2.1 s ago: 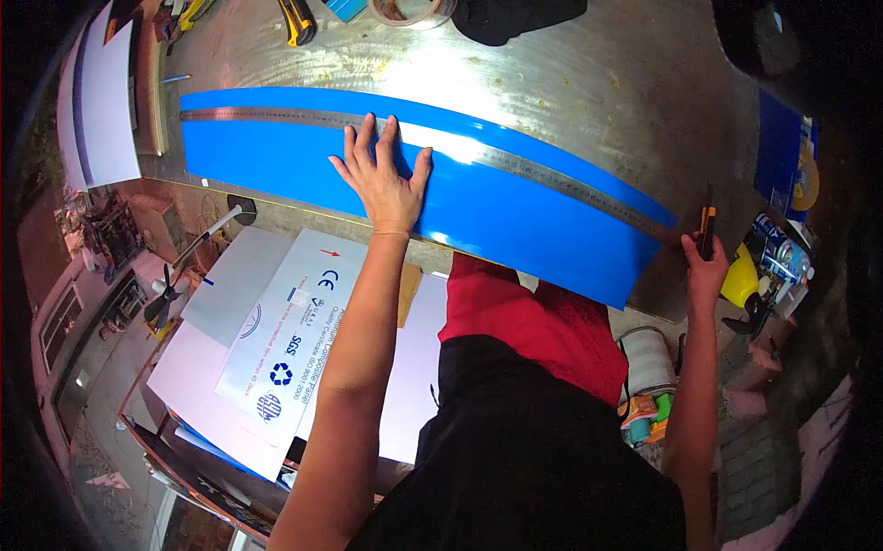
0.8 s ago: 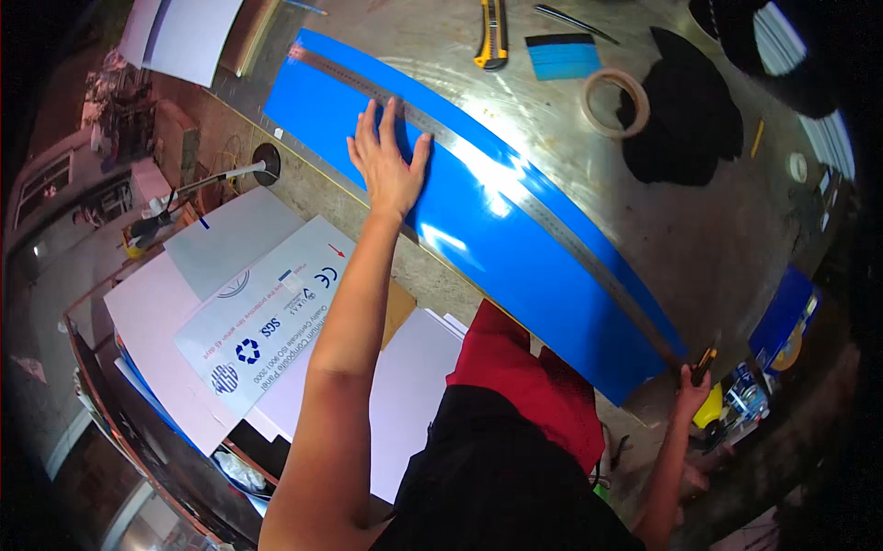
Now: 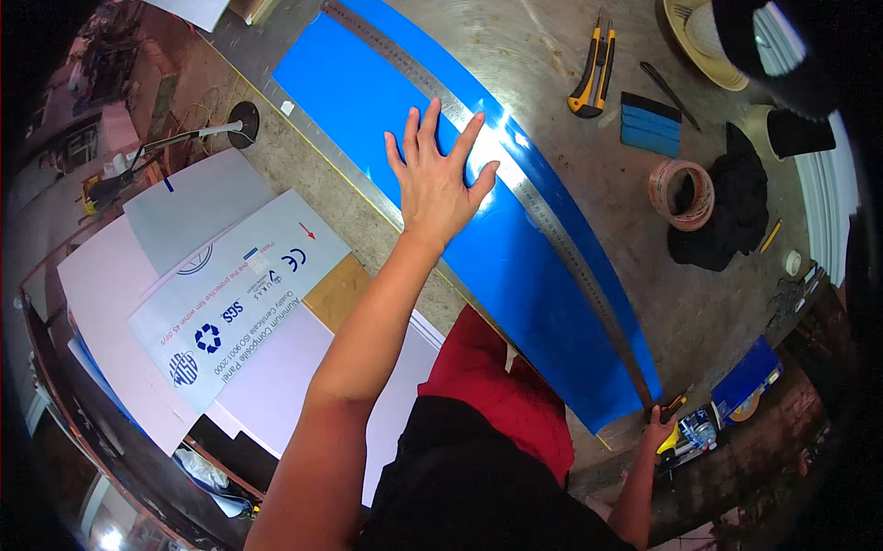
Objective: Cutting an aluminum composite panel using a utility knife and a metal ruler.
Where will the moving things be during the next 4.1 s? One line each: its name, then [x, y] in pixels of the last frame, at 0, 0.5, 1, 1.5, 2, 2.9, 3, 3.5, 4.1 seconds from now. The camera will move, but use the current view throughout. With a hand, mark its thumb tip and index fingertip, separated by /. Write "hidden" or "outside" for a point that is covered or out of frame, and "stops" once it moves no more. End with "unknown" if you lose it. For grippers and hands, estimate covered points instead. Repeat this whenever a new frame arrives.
long metal ruler: [516, 180] [507, 183] [510, 185] [513, 192] [516, 190] [567, 263] [571, 269] [568, 270] [518, 197]
left hand: [492, 166]/[481, 120] [486, 166]/[474, 120] [490, 167]/[478, 120] [489, 165]/[476, 118] [486, 160]/[474, 114] [460, 135]/[448, 90] [457, 134]/[447, 89] [449, 130]/[440, 88] [472, 145]/[430, 91]
right hand: [657, 405]/[668, 406] [652, 403]/[666, 403] [655, 408]/[664, 407] [654, 406]/[663, 406] [654, 402]/[661, 403] [647, 394]/[652, 397] [647, 394]/[651, 396] [646, 394]/[650, 397] [650, 397]/[657, 396]

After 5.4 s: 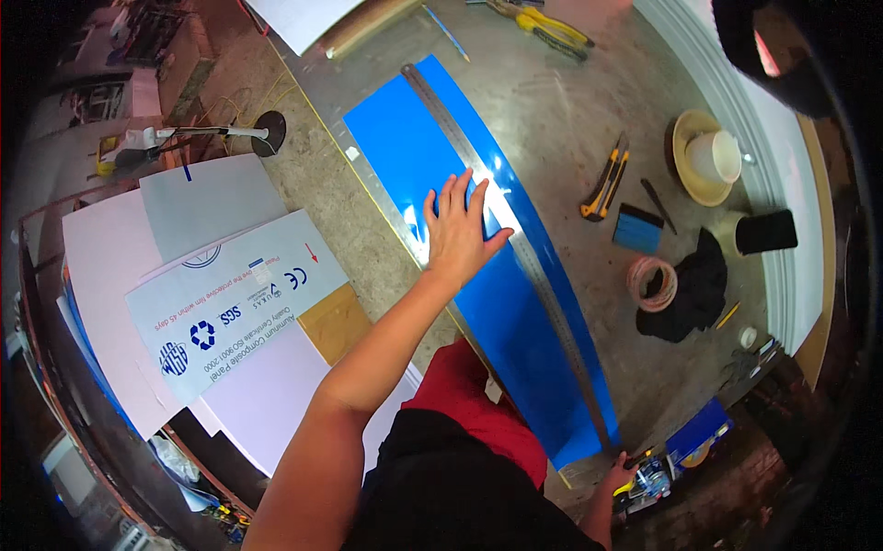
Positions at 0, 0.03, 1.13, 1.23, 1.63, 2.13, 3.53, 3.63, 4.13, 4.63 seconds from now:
long metal ruler: [516, 237] [518, 237] [484, 193] [468, 170] [455, 154] [456, 151] [464, 161] [468, 162] [502, 212] [506, 216]
black and yellow utility knife: [636, 459] [639, 456] [475, 131] [463, 132] [448, 122] [451, 121] [459, 130] [465, 140] [501, 189] [531, 247]
left hand: [506, 232]/[484, 181] [507, 232]/[484, 181] [475, 182]/[437, 117] [471, 181]/[435, 120] [459, 179]/[436, 125] [460, 174]/[437, 123] [470, 175]/[438, 118] [475, 178]/[436, 117] [478, 171]/[439, 112] [476, 164]/[436, 104]
right hand: [623, 448]/[632, 456] [626, 447]/[634, 457] [487, 164]/[480, 116] [480, 167]/[469, 119] [466, 162]/[455, 110] [465, 160]/[457, 110] [474, 170]/[467, 119] [482, 176]/[473, 128] [517, 227]/[509, 174] [542, 284]/[541, 232]

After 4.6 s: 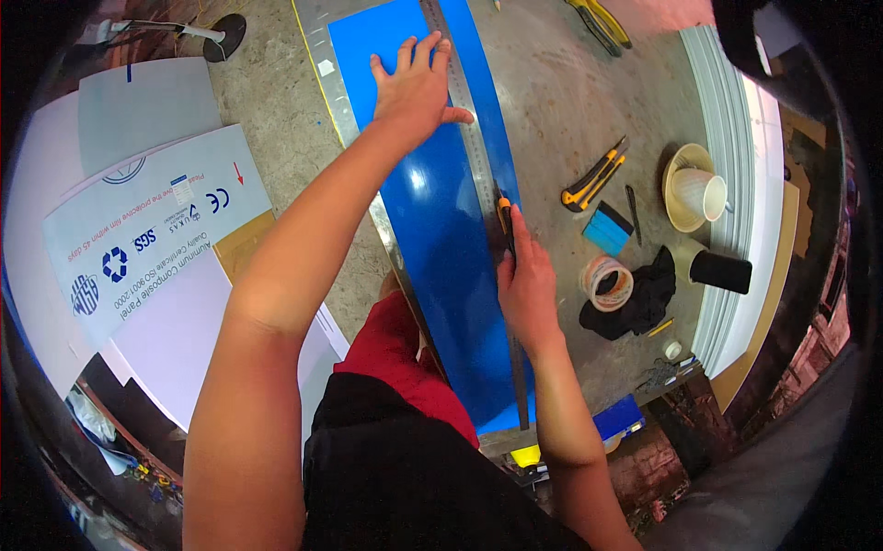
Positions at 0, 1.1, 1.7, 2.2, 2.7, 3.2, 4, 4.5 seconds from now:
long metal ruler: [483, 179] [491, 227] [495, 254] [495, 261] [494, 274] [496, 290] hidden hidden
black and yellow utility knife: [505, 219] [504, 218] [520, 326] [516, 320] [520, 354] [523, 396] [525, 421] [525, 422]
left hand: [466, 116]/[446, 41] [486, 246]/[485, 183] [491, 239]/[481, 169] [503, 333]/[497, 285] [502, 327]/[492, 276] [500, 322]/[490, 269] unknown
right hand: [506, 260]/[521, 208] [502, 255]/[515, 211] [517, 353]/[530, 320] [511, 348]/[525, 316] [518, 381]/[529, 352] [521, 420]/[531, 395] [523, 441]/[532, 420] [523, 441]/[532, 422]

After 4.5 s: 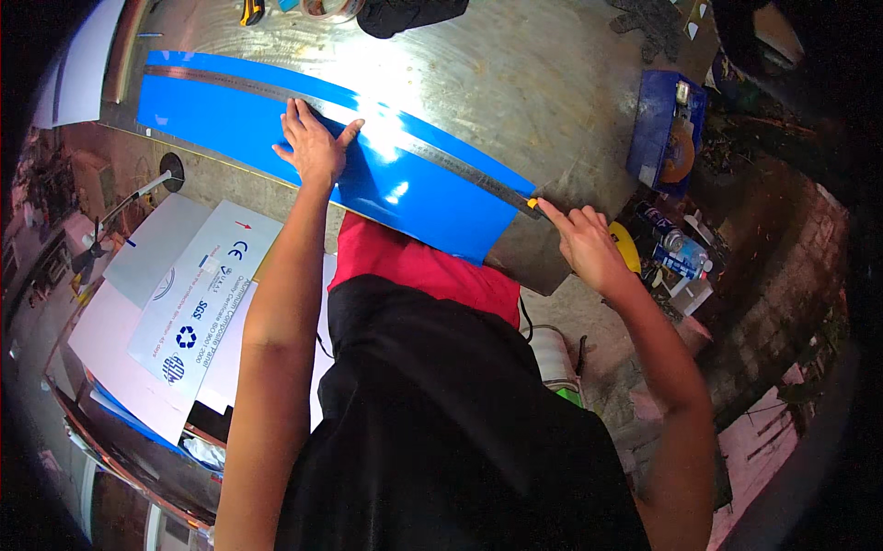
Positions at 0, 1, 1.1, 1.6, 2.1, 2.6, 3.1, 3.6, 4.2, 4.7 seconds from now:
long metal ruler: hidden [336, 109] [332, 108] [329, 108] [335, 102] [325, 110] [306, 127] [311, 136] [318, 145] [322, 146]
black and yellow utility knife: [538, 208] [525, 188] [525, 187] [518, 218] [545, 215] [547, 230] [551, 216] [544, 221] [542, 222] [563, 216]
glossy blue panel: [348, 154] [322, 135] [318, 134] [327, 120] [340, 96] stops
right hand: [567, 240]/[544, 200] [527, 212]/[538, 191] [529, 211]/[538, 191] [528, 232]/[530, 216] [539, 230]/[546, 210] [531, 241]/[541, 218] [542, 229]/[547, 211] [536, 232]/[541, 216] [534, 234]/[543, 220] [546, 223]/[557, 221]

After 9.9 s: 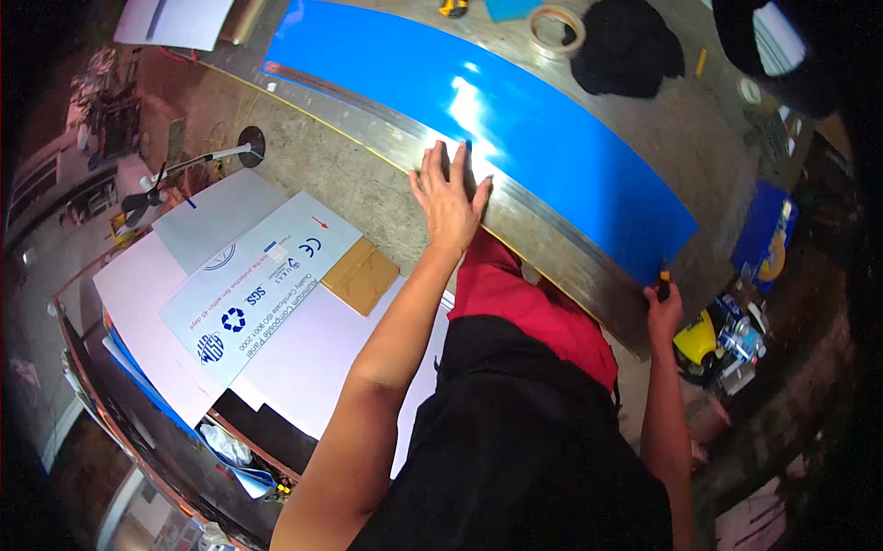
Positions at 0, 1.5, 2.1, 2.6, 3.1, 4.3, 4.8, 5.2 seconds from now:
long metal ruler: [466, 158] [428, 148] [426, 148] [428, 149] stops
black and yellow utility knife: [664, 284] [687, 318] [687, 315] [687, 315] [689, 315] stops
left hand: [489, 183]/[461, 144] [387, 123]/[371, 99] stops
right hand: [646, 289]/[658, 289] [670, 321]/[678, 312] [670, 319]/[679, 308] [670, 320]/[680, 310] [669, 320]/[680, 310] [668, 320]/[684, 306] [670, 322]/[682, 311] [674, 323]/[686, 310]

